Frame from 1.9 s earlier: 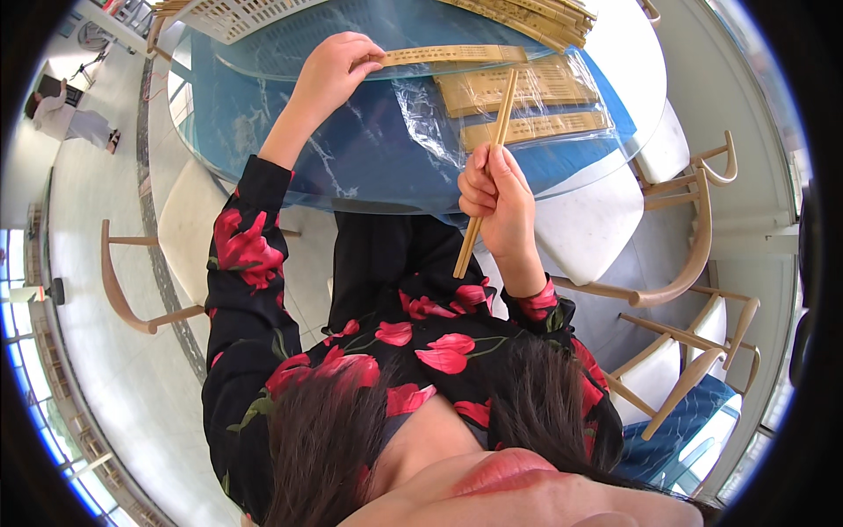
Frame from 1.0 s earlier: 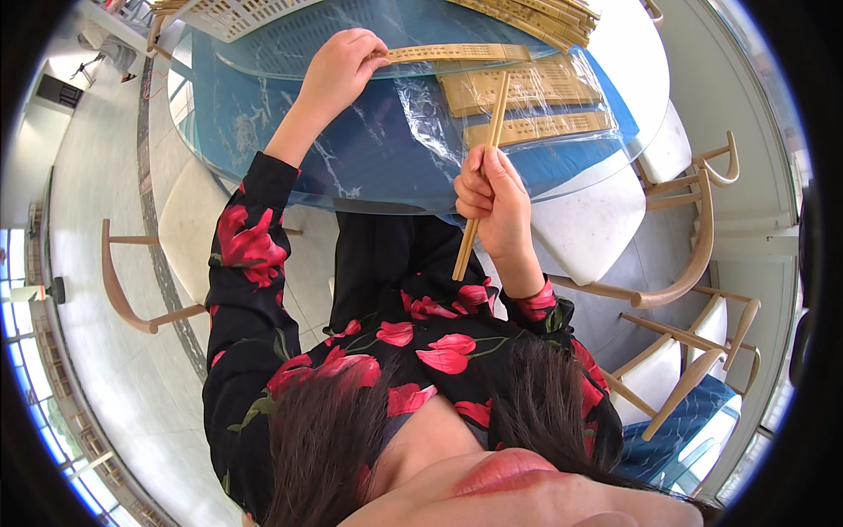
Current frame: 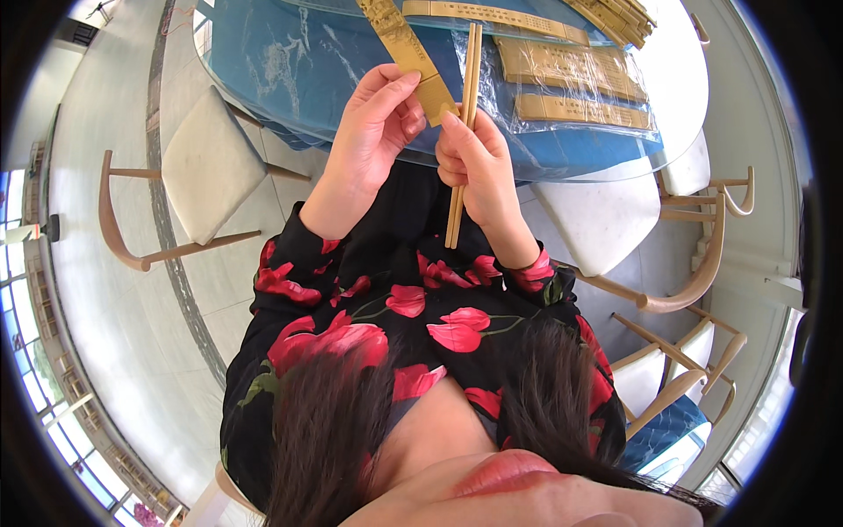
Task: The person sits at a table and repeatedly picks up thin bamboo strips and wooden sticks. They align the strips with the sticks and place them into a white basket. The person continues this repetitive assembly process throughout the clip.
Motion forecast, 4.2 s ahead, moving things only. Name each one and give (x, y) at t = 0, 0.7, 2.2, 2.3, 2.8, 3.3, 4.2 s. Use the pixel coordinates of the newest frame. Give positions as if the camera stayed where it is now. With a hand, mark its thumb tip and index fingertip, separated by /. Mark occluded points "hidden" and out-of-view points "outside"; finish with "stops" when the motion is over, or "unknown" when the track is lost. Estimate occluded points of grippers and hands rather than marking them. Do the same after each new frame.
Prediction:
pair of wooden chopsticks: (465, 134) (449, 145) (443, 202) (443, 202) (427, 193) (426, 197) (393, 195)
gold paper chopstick sleeve: (402, 46) (362, 84) (346, 88) (346, 88) (353, 66) (348, 71) (330, 77)
left hand: (409, 75)/(411, 77) (404, 123)/(403, 115) (382, 129)/(397, 110) (382, 129)/(398, 111) (390, 126)/(415, 122) (380, 129)/(409, 131) (322, 79)/(365, 80)
right hand: (449, 115)/(444, 118) (425, 135)/(433, 139) (443, 187)/(431, 221) (443, 187)/(430, 221) (425, 169)/(413, 201) (424, 172)/(412, 206) (388, 161)/(381, 197)

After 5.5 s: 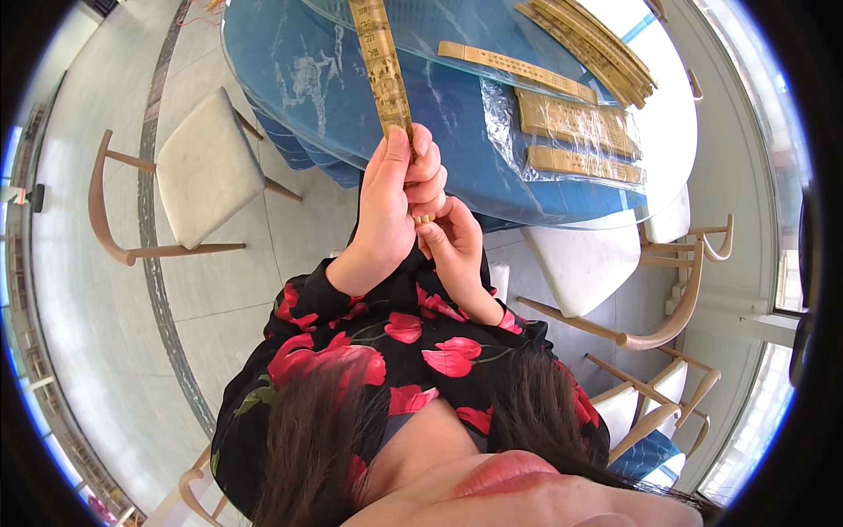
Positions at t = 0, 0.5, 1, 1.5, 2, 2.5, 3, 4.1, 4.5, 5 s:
gold paper chopstick sleeve: (387, 86) (390, 88) (534, 64) (588, 49) hidden hidden hidden hidden hidden hidden
gold paper chopstick sleeve: hidden hidden hidden hidden (517, 69) (504, 62) (500, 61) (395, 98) (409, 85) (399, 85)
left hand: (391, 123)/(415, 156) (403, 134)/(420, 173) (453, 159)/(468, 152) (476, 118)/(480, 106) (448, 54)/(454, 49) (444, 45)/(449, 44) (447, 43)/(452, 39) (421, 153)/(421, 132) (433, 157)/(415, 128) (456, 167)/(441, 124)
right hand: (415, 222)/(422, 223) (425, 223)/(432, 227) (555, 136)/(534, 137) (645, 80)/(647, 75) (552, 59)/(546, 48) (504, 67)/(509, 55) (520, 62)/(515, 57) (426, 118)/(418, 121) (437, 117)/(427, 124) (464, 122)/(442, 128)

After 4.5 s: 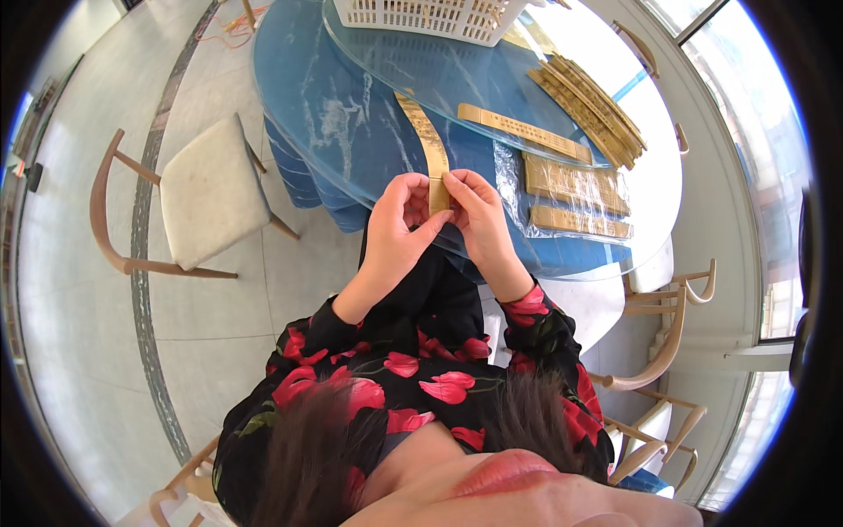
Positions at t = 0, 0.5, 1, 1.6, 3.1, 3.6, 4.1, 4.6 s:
gold paper chopstick sleeve: (431, 142) (424, 142) (415, 130) (404, 117) (433, 103) (436, 103) (428, 100) (388, 92)
gold paper chopstick sleeve: hidden hidden (409, 119) (528, 117) hidden hidden (564, 176) (564, 176)
pair of wooden chopsticks: hidden hidden hidden hidden hidden hidden (528, 69) (509, 157)
left hand: (447, 211)/(433, 183) (467, 222)/(459, 182) (460, 212)/(459, 203) (409, 162)/(410, 136) (415, 176)/(414, 170) (419, 171)/(417, 165) (404, 161)/(406, 151) (367, 137)/(375, 130)
right hand: (453, 175)/(442, 181) (477, 182)/(457, 186) (474, 185)/(464, 175) (579, 158)/(575, 144) outside outside outside/(573, 21) (500, 79)/(498, 114)

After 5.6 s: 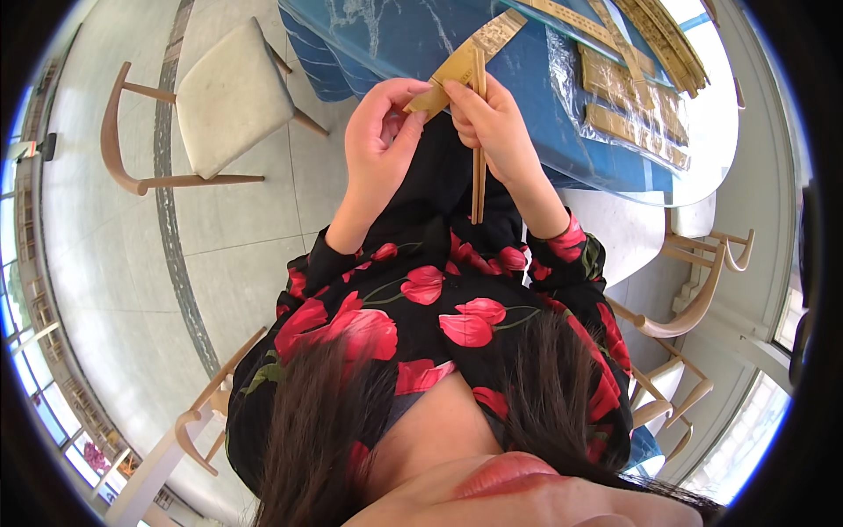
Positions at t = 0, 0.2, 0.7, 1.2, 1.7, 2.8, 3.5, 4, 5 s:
gold paper chopstick sleeve: (464, 61) (458, 59) (437, 54) (448, 61) (461, 74) (423, 87) (431, 73) (466, 71) (472, 80)
pair of wooden chopsticks: (479, 136) (467, 171) (473, 174) (476, 174) (515, 191) (514, 193) (501, 211) (479, 202) (481, 216)
left hand: (423, 110)/(421, 90) (419, 121)/(415, 97) (430, 133)/(430, 104) (442, 139)/(428, 85) (469, 129)/(492, 110) (477, 146)/(486, 119) (468, 142)/(486, 119) (463, 137)/(479, 129) (466, 164)/(471, 157)
right hand: (449, 82)/(447, 91) (433, 127)/(431, 123) (447, 130)/(447, 125) (455, 124)/(452, 121) (487, 160)/(484, 166) (490, 150)/(486, 157) (485, 161)/(467, 181) (467, 156)/(452, 130) (478, 160)/(465, 139)

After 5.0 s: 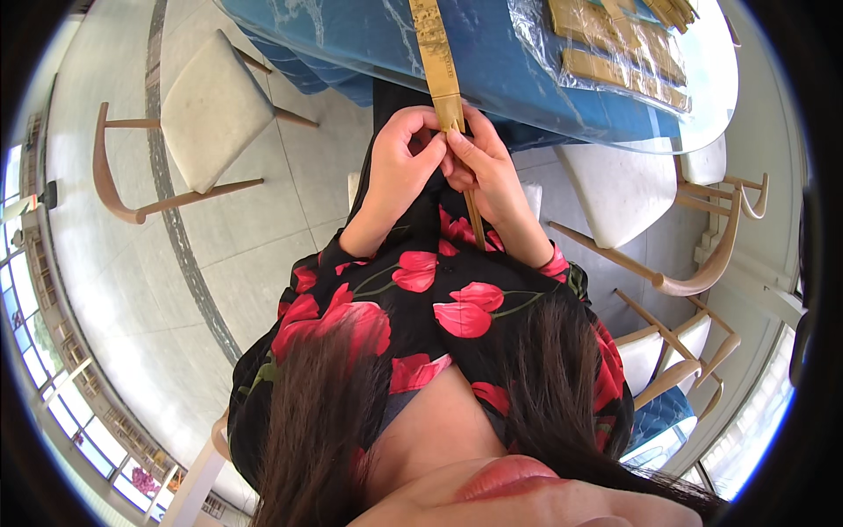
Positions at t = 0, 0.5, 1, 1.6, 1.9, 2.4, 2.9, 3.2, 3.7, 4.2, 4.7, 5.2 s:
gold paper chopstick sleeve: (433, 46) (399, 38) (332, 23) outside outside outside outside outside outside outside hidden hidden
gold paper chopstick sleeve: (618, 16) (618, 16) (618, 16) (618, 16) (618, 16) (618, 16) (618, 16) (618, 16) (618, 16) (618, 16) outside outside
pair of wooden chopsticks: (468, 187) (441, 164) (402, 125) (407, 108) (409, 112) (413, 109) (434, 135) hidden hidden hidden hidden hidden
left hand: (443, 135)/(448, 127) (439, 65)/(470, 75) (363, 27)/(383, 43) outside outside (362, 12)/(415, 3) (386, 31)/(439, 29) (406, 53)/(442, 73) (454, 68)/(471, 56) (457, 77)/(474, 72) (472, 77)/(484, 70) (466, 61)/(467, 50)
right hand: (454, 129)/(438, 109) (432, 117)/(419, 125) (433, 182)/(421, 197) (435, 175)/(436, 200) (434, 178)/(437, 200) (427, 151)/(414, 165) (428, 149)/(432, 150) (429, 132)/(442, 132) (594, 17)/(590, 16) outside (599, 5)/outside (477, 12)/(485, 3)

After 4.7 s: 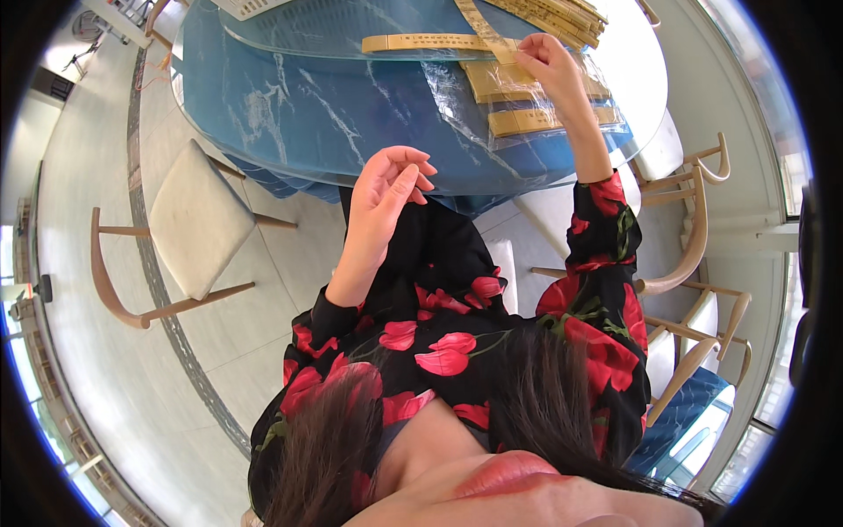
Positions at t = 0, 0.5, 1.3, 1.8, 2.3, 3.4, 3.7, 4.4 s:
gold paper chopstick sleeve: (485, 30) (371, 88) (357, 101) (339, 128) (315, 156) (279, 105) (282, 104) (275, 109)
left hand: (413, 167)/(423, 157) (405, 155)/(404, 144) (364, 146)/(374, 138) (376, 148)/(380, 134) (390, 191)/(395, 155) (363, 105)/(362, 89) (369, 106)/(366, 89) (370, 108)/(366, 91)
right hand: (514, 55)/(519, 46) (405, 107)/(410, 97) (394, 155)/(388, 155) (398, 166)/(394, 172) (408, 174)/(408, 183) outside outside outside

